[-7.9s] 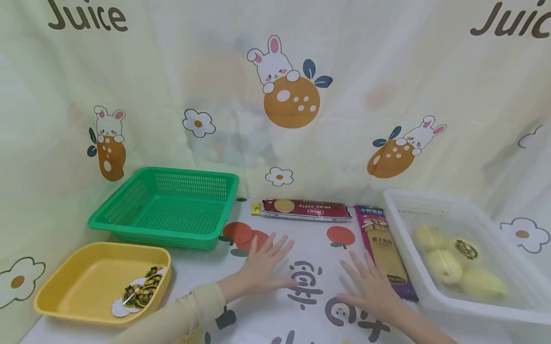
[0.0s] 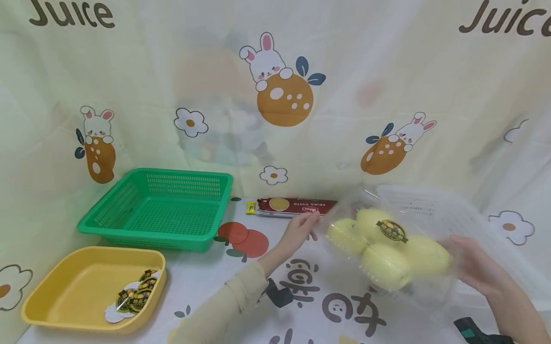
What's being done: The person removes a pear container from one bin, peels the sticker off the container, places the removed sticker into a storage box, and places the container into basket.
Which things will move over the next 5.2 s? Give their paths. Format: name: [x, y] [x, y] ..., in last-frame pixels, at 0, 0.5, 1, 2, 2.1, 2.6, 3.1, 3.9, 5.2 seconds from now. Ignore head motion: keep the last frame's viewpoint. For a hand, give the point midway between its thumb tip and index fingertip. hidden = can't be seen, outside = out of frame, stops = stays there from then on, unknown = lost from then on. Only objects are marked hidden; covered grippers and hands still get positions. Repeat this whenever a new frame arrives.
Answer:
clear plastic container of pears: [389, 248] [367, 255] [337, 268] [300, 278] stops
black and gold oval sticker: [392, 230] [370, 236] [340, 249] [301, 262] [300, 263] [300, 265] [298, 265] stops
left hand: [328, 217] [316, 224] [293, 242] [261, 262] [260, 264] stops

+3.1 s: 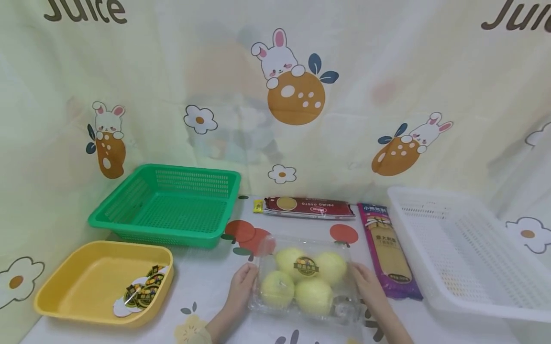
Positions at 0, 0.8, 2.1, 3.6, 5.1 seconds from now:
right hand: [356, 261] [363, 282] [311, 256] [303, 263] [303, 264]

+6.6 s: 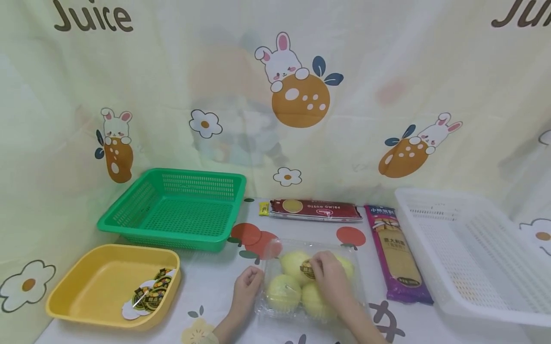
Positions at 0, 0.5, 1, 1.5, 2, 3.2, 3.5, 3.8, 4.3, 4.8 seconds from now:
black and gold oval sticker: [308, 269] [310, 269] [313, 269] [310, 268] [312, 269] [319, 268] [320, 267] [322, 266] [325, 265] [342, 257]
right hand: [317, 260] [311, 266] [314, 263] [318, 262] [322, 261] [330, 258] [333, 257] [336, 257] [340, 255] [355, 252]

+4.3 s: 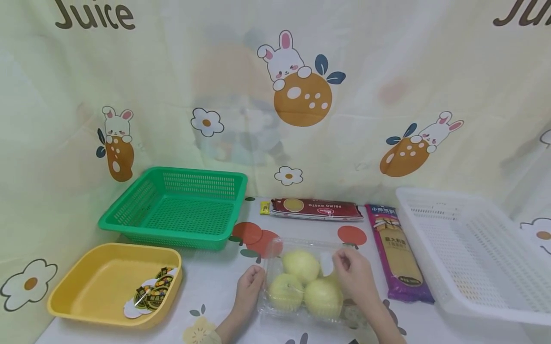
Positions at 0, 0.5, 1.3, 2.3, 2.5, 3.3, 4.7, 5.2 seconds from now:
black and gold oval sticker: [327, 264] [344, 255] [342, 256] [313, 241] [303, 239] [255, 232] [163, 273] [162, 272]
left hand: [274, 269] [275, 270] [275, 269] [271, 270] [258, 265] [194, 251] [69, 293] unknown
right hand: [342, 254] [356, 251] [354, 250] [328, 236] [317, 235] [271, 229] [182, 270] [178, 277]

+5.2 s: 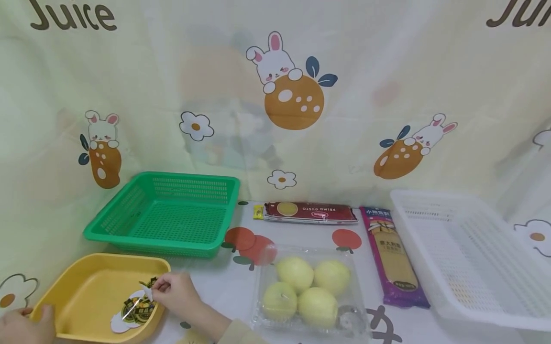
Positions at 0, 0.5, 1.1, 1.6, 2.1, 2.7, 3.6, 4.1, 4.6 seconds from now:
right hand: [166, 288] [165, 288] [165, 290] [158, 313] [213, 275] [315, 253] [372, 265] [367, 272] [366, 274]

